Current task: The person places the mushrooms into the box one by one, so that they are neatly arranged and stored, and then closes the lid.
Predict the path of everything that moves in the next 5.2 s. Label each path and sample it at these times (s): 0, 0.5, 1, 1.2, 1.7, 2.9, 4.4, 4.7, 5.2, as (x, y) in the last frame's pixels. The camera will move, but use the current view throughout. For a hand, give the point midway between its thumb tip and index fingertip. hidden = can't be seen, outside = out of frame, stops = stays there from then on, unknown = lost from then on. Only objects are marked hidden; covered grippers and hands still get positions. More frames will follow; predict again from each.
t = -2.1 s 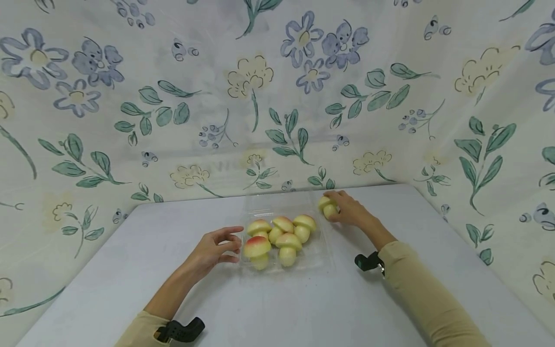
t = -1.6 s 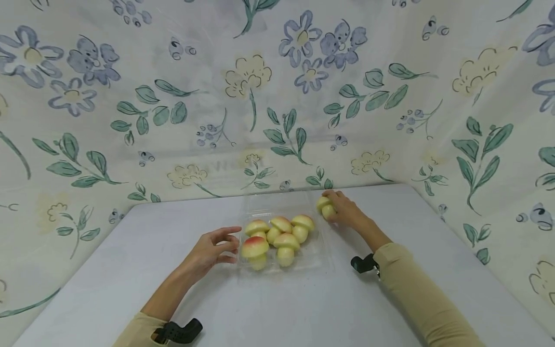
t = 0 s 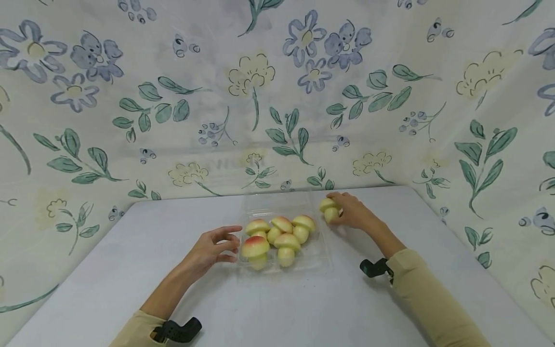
pale yellow toy mushroom: (330, 209) (329, 209) (324, 212) (321, 214) (320, 223) (309, 235) (305, 249) stops
right hand: (314, 208) (313, 208) (309, 212) (306, 215) (304, 224) (295, 235) (295, 243) (296, 241) (299, 232)

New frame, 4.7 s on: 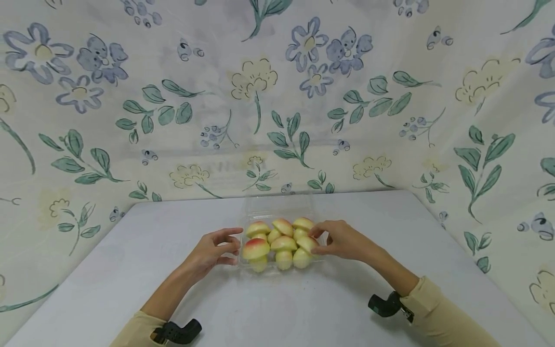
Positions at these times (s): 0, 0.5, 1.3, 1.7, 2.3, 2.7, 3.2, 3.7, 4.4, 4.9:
right hand: (296, 243) (300, 234) (303, 217) (303, 215) (299, 210) (299, 208) (298, 205) (299, 200) (299, 195) (299, 186)

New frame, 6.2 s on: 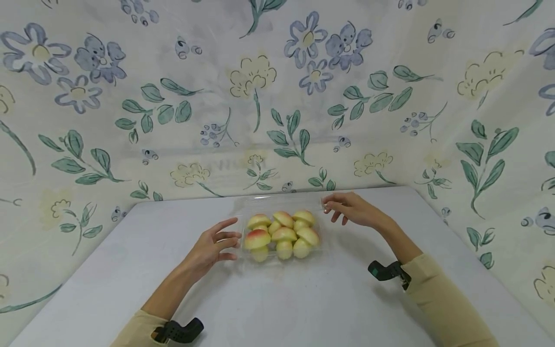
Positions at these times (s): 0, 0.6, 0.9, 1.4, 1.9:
right hand: (310, 204) (309, 216) (309, 221) (308, 225) (306, 226)

